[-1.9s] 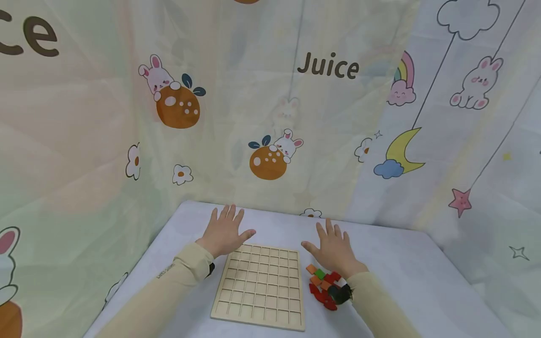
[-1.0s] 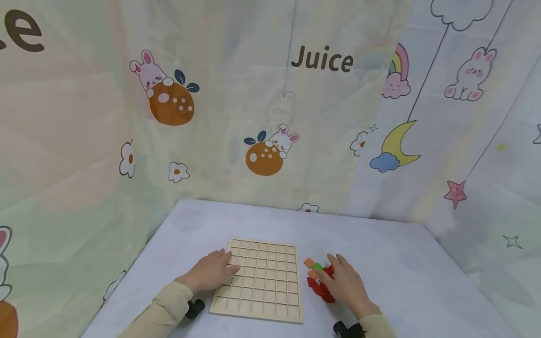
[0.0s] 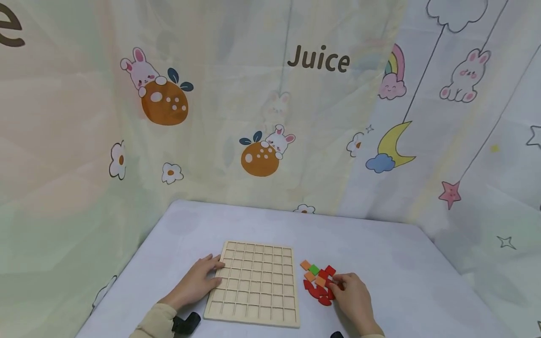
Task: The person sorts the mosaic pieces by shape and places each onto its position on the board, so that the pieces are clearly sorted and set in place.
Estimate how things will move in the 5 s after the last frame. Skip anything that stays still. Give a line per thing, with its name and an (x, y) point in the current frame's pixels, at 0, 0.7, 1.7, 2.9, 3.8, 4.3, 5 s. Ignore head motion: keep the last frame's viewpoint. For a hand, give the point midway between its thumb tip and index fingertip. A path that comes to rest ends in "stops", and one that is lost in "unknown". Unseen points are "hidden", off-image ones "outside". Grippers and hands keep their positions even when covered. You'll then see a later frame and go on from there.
red square tile: hidden (332, 281) (325, 275) (298, 285) (291, 291) stops
right hand: (335, 286) (336, 284) (326, 279) (298, 288) (292, 294) stops

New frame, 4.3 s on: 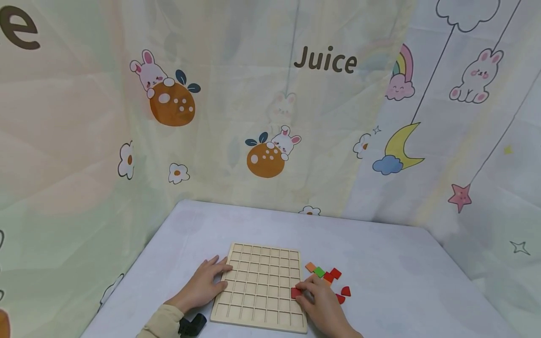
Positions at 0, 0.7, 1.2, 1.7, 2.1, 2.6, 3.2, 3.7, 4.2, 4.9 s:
right hand: (296, 296) (296, 296) (304, 288) (322, 283) (331, 283) (329, 287) (328, 287) (326, 285) (334, 286) (334, 287)

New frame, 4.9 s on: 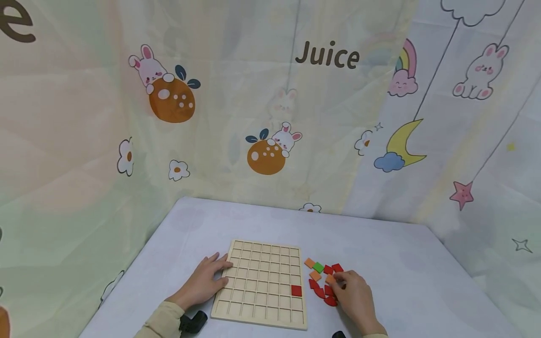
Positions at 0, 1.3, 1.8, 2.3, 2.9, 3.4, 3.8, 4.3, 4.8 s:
orange square tile: (330, 280) (304, 279) (293, 281) (287, 286) stops
right hand: (334, 284) (305, 281) (293, 284) (287, 288) (286, 290) (286, 291) (286, 290) stops

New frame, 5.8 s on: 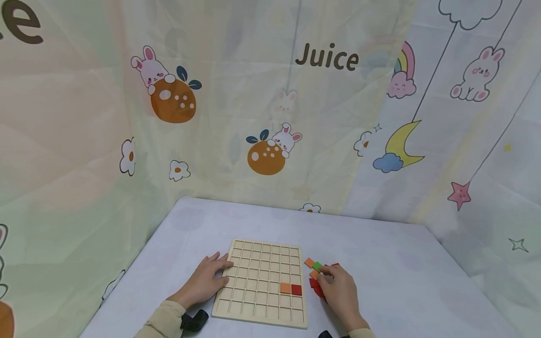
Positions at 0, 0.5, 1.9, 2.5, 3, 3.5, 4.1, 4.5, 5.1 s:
orange square tile: (314, 275) (314, 274) (317, 275) (306, 274) (295, 277) (283, 279) (277, 284) stops
right hand: (321, 275) (318, 276) (321, 279) (307, 275) (294, 278) (282, 282) (275, 286) stops

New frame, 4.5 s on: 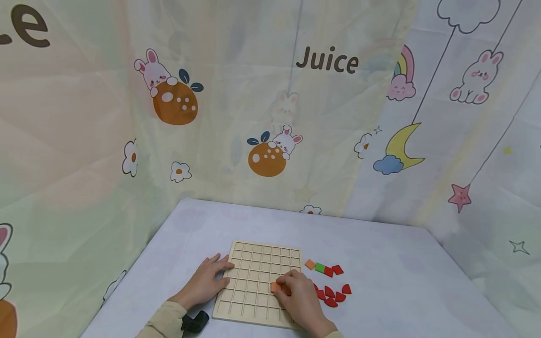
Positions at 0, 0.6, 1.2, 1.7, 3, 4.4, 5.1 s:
red square tile: (337, 269) (337, 269) (337, 269) (337, 269) (338, 269) (332, 266) (310, 268)
right hand: (275, 289) (274, 290) (286, 280) (307, 272) (342, 272) (338, 268) (313, 271)

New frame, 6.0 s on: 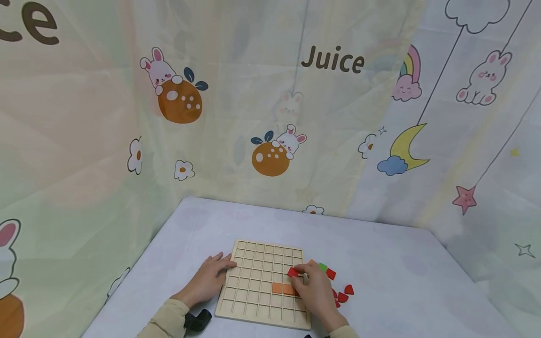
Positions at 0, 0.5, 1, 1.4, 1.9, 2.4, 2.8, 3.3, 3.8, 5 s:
red square tile: (292, 272) (282, 276) (273, 280) (268, 283) stops
right hand: (294, 275) (283, 279) (273, 283) (269, 286) (267, 287) (267, 288) (267, 288) (281, 278) (299, 272) (336, 274)

